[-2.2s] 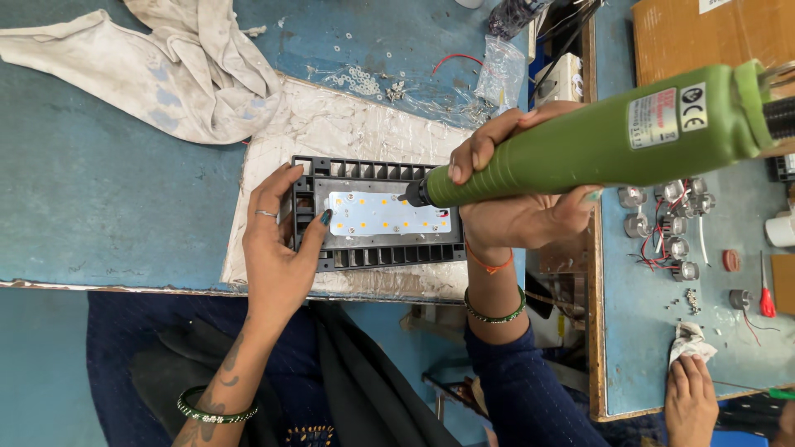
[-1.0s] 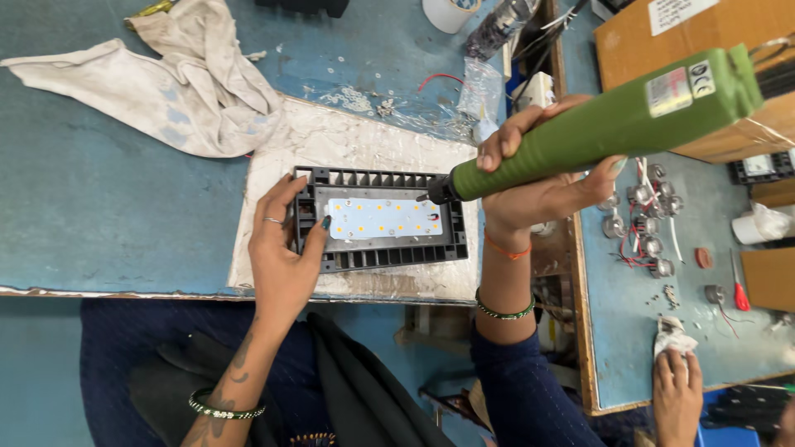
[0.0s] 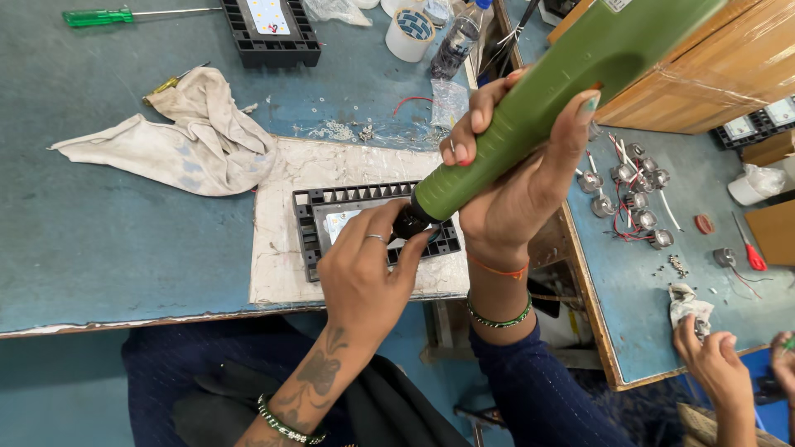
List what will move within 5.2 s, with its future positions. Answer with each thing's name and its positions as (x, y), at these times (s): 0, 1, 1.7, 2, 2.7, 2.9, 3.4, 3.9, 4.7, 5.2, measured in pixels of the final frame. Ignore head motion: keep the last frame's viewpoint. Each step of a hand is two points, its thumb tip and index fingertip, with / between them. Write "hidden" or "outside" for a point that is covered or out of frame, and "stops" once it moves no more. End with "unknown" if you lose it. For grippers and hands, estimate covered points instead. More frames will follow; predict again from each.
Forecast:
green electric screwdriver: (553, 97) (594, 95) (572, 99) (572, 113) (584, 104) (583, 97) (506, 129) (525, 128) (515, 130) (554, 170)
black LED light housing: (360, 223) (360, 223) (360, 223) (360, 223) (360, 223) (360, 223) (375, 232) (374, 232) (376, 227) (375, 234)
left hand: (427, 233)/(400, 198) (442, 252)/(421, 219) (418, 247)/(438, 269) (400, 225)/(416, 268) (423, 238)/(431, 210) (398, 231)/(391, 184) (389, 278)/(381, 240) (379, 273)/(377, 236) (391, 267)/(380, 232) (387, 277)/(378, 239)
right hand: (601, 109)/(509, 105) (659, 119)/(537, 110) (630, 127)/(516, 115) (627, 143)/(516, 121) (634, 143)/(541, 99) (630, 134)/(530, 108) (522, 153)/(467, 135) (546, 151)/(486, 134) (534, 155)/(473, 139) (585, 198)/(512, 172)

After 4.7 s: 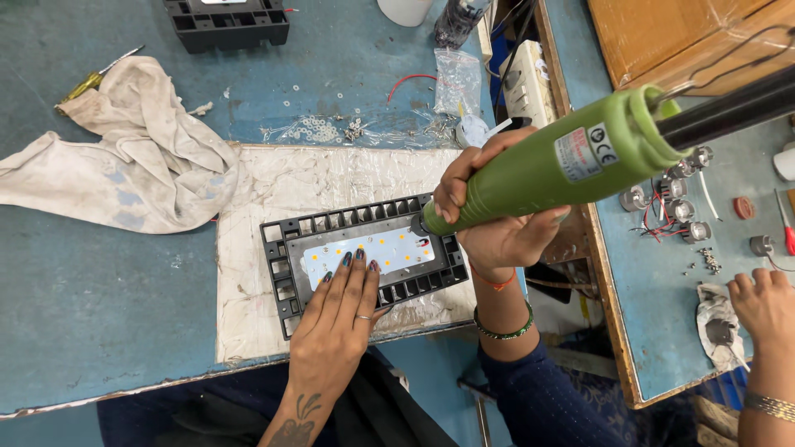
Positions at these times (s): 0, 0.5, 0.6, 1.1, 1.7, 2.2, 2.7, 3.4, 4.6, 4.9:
green electric screwdriver: (547, 168) (667, 367) (652, 372) (622, 355) (586, 325) (532, 246) (610, 394) (523, 432) outside outside
black LED light housing: (364, 260) (362, 271) (361, 270) (361, 265) (359, 262) (358, 256) (358, 267) (365, 261) (393, 259) (393, 259)
left hand: (383, 304)/(369, 264) (378, 314)/(366, 274) (378, 313)/(366, 273) (379, 311)/(367, 270) (375, 310)/(364, 269) (379, 300)/(364, 261) (374, 321)/(360, 280) (373, 320)/(356, 285) (292, 300)/(279, 268) (290, 291)/(286, 268)
right hand: (572, 213)/(487, 169) (639, 277)/(537, 218) (630, 279)/(529, 219) (611, 270)/(516, 214) (616, 269)/(518, 212) (608, 267)/(515, 208) (620, 280)/(514, 220) (568, 284)/(474, 230) (771, 271)/(674, 193) (767, 238)/(729, 172)

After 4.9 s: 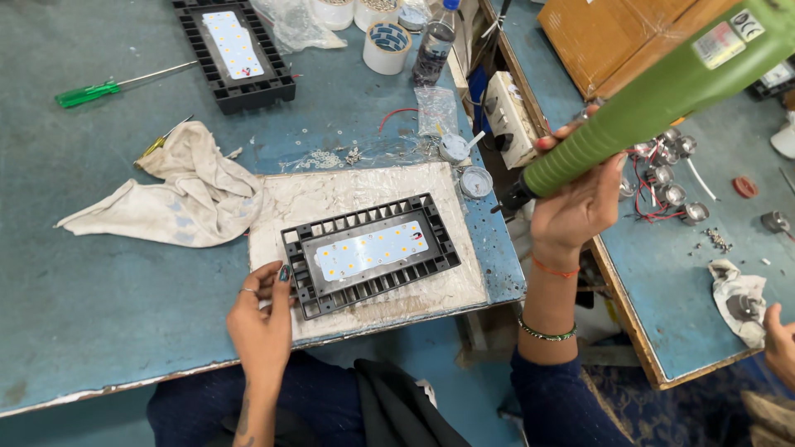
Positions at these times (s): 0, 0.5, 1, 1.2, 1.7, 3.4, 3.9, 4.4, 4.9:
green electric screwdriver: (646, 109) (607, 68) stops
black LED light housing: (370, 253) (370, 253) (381, 262) (379, 257) (215, 148) (79, 37) stops
black LED light housing: (235, 48) (235, 48) (235, 48) (235, 48) (235, 48) (235, 48) (232, 45) (237, 33) (253, 135)
left hand: (281, 283)/(278, 266) (288, 283)/(285, 276) (322, 271)/(299, 267) (323, 267)/(314, 264) (128, 200)/(131, 185) (127, 43)/(127, 46) (200, 44)/(198, 74) (199, 40)/(204, 53) (193, 169)/(216, 168)
right hand: (633, 157)/(595, 115) (510, 208)/(496, 206) (455, 229)/(449, 233) (466, 229)/(447, 228) (470, 225)/(440, 233) unknown

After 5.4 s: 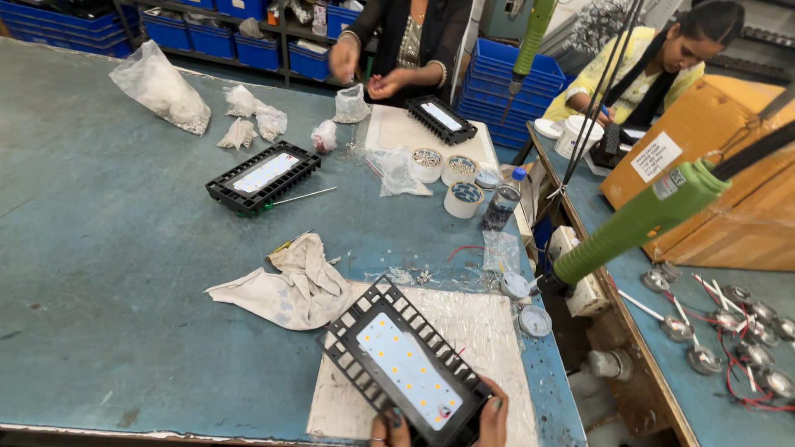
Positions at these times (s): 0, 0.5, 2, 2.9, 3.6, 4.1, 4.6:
black LED light housing: (407, 369) (436, 374) (423, 370) stops
clear plastic bag of screws: (352, 104) (352, 104) (349, 237) (358, 237) stops
left hand: (399, 392)/(402, 387) outside/(469, 430) (316, 336)/(319, 331) (320, 340)/(322, 341) (317, 340)/(323, 338) (315, 345)/(321, 342) (333, 316)/(336, 308)
right hand: (502, 387)/(484, 363) (503, 328)/(481, 330) (348, 240)/(344, 238) (362, 238)/(352, 234) (418, 268)/(410, 264) (437, 263)/(428, 260) (435, 270)/(434, 266)

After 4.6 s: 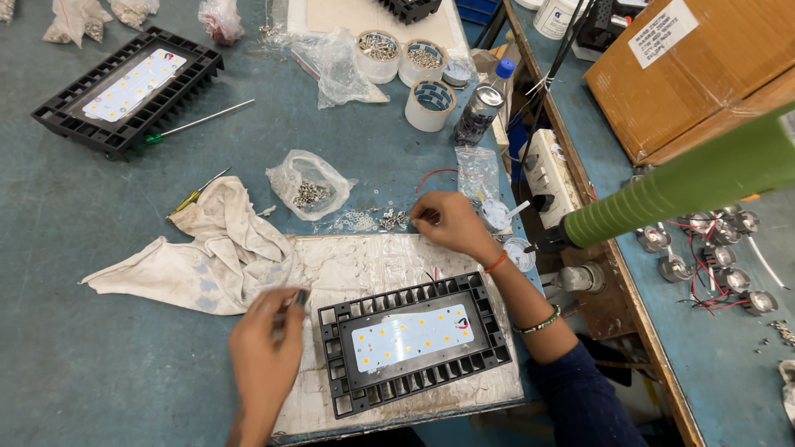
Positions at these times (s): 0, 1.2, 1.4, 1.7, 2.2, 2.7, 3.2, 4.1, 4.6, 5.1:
small metal screw: hidden (401, 225) (394, 233) (392, 240) (388, 241) (385, 241) (386, 239) hidden hidden hidden
left hand: (297, 306)/(298, 294) (362, 219)/(366, 217) (372, 233)/(377, 230) (375, 239)/(384, 237) (372, 244)/(381, 238) (371, 245)/(381, 235) (370, 244)/(380, 234) (358, 244)/(363, 238) (338, 249)/(340, 244) (331, 246)/(342, 234)
right hand: (415, 221)/(413, 215) (405, 225)/(396, 220) (398, 230)/(389, 222) (398, 235)/(388, 231) (395, 238)/(386, 233) (396, 240)/(390, 234) (394, 236)/(388, 231) (418, 238)/(407, 234) (414, 217)/(409, 211) (414, 217)/(411, 210)

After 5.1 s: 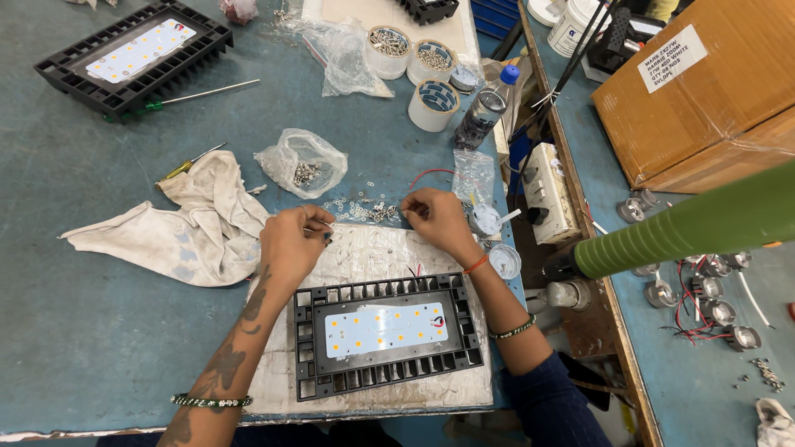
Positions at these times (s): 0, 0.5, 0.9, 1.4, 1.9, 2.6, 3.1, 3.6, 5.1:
small metal screw: hidden (405, 208) (408, 206) (396, 214) (383, 228) (382, 233) (387, 235) (375, 240) (458, 305)
left hand: (317, 231)/(330, 220) (347, 202)/(357, 198) (365, 195)/(366, 195) (386, 217)/(387, 214) (370, 230)/(371, 225) (370, 236)/(374, 227) (374, 241)/(379, 233) (362, 245)/(365, 243) (371, 379)/(360, 330)
right hand: (405, 213)/(403, 205) (408, 212)/(407, 207) (410, 210)/(409, 206) (402, 211)/(395, 207) (392, 226)/(385, 221) (393, 233)/(385, 225) (394, 234)/(388, 227) (380, 242)/(377, 232) (466, 314)/(462, 306)

